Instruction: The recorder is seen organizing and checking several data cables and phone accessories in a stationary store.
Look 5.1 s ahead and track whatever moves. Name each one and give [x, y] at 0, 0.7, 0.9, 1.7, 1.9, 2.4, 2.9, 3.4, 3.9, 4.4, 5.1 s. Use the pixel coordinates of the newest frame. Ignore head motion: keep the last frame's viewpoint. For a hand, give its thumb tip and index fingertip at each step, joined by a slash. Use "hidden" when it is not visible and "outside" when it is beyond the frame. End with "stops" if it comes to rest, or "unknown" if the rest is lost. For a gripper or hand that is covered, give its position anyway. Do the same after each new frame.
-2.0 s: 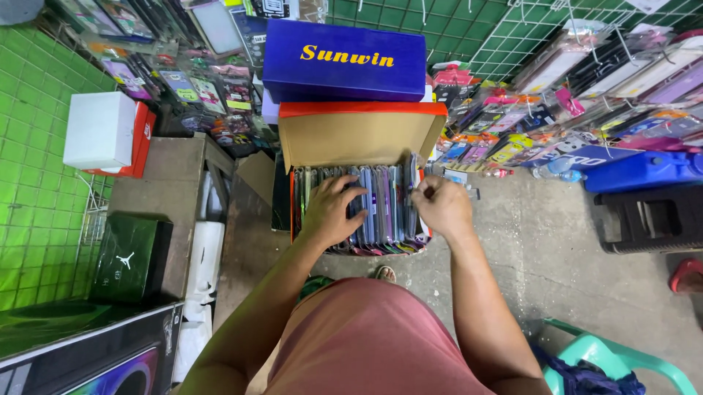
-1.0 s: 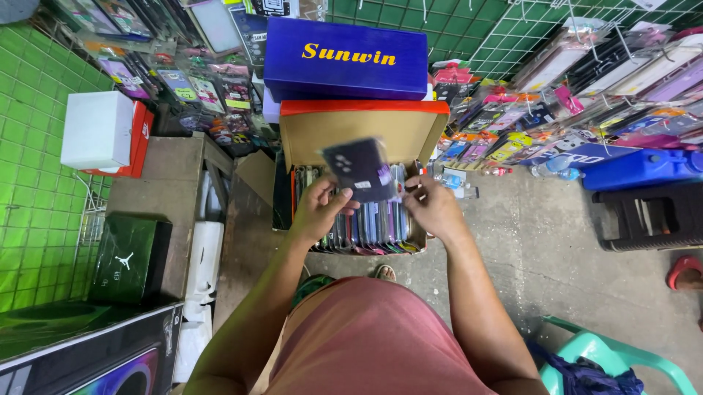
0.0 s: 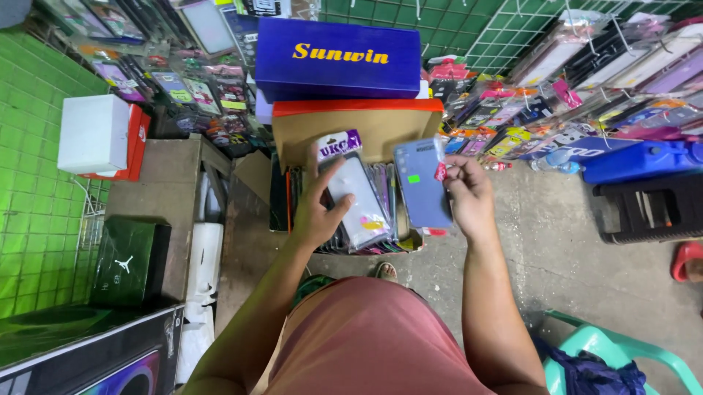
packaged black phone case with white insert and purple UKC header: [354, 193] [403, 195] [409, 205] [388, 253] [372, 275] [368, 302] [454, 301] [549, 285] [604, 284] [601, 211] [635, 125]
packaged blue-grey phone case with green sticker and red label: [423, 184] [436, 185] [441, 195] [413, 246] [390, 254] [384, 297] [473, 304] [572, 292] [632, 289] [643, 223] [666, 136]
left hand: [353, 198]/[342, 162] [408, 195]/[395, 165] [414, 204]/[399, 175] [385, 236]/[380, 230] [364, 251]/[359, 243] [367, 302]/[364, 277] [459, 315]/[462, 295] [556, 294]/[554, 283] [618, 298]/[603, 283] [606, 207]/[603, 210] [651, 133]/[641, 124]
right hand: [446, 179]/[443, 163] [466, 177]/[462, 156] [459, 189]/[459, 161] [442, 246]/[436, 248] [427, 236]/[419, 227] [397, 307]/[395, 291] [482, 316]/[480, 304] [593, 314]/[596, 290] [643, 304]/[644, 285] [652, 238]/[652, 226] [673, 146]/[682, 136]

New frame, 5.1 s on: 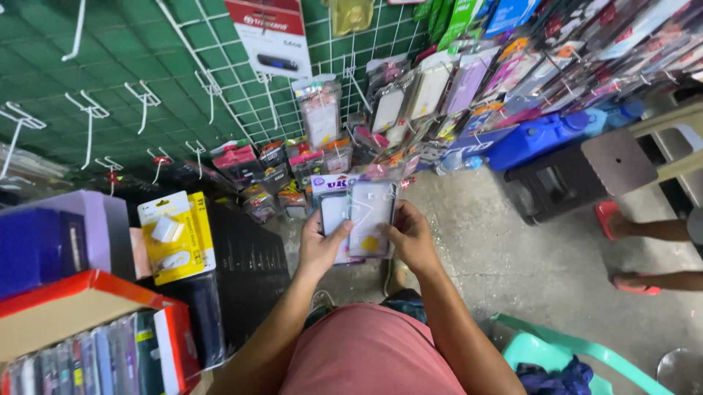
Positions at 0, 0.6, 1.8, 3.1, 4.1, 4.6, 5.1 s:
packaged black phone case with white insert and purple UKC header: [335, 217] [371, 154] [328, 151] [321, 134] [316, 134] [315, 139] [313, 143]
packaged blue-grey phone case with green sticker and red label: [371, 216] [407, 142] [361, 137] [345, 128] [358, 118] [344, 102] [338, 94]
left hand: [350, 222]/[345, 212] [388, 155]/[377, 148] [331, 147]/[328, 143] [344, 133]/[339, 119] [315, 135]/[316, 126] [314, 141]/[315, 133] [312, 146]/[313, 138]
right hand: [382, 224]/[385, 212] [415, 126]/[408, 121] [366, 100]/[354, 104] [347, 114]/[347, 100] [366, 92]/[364, 95] [356, 80]/[356, 83] [346, 98]/[352, 103]

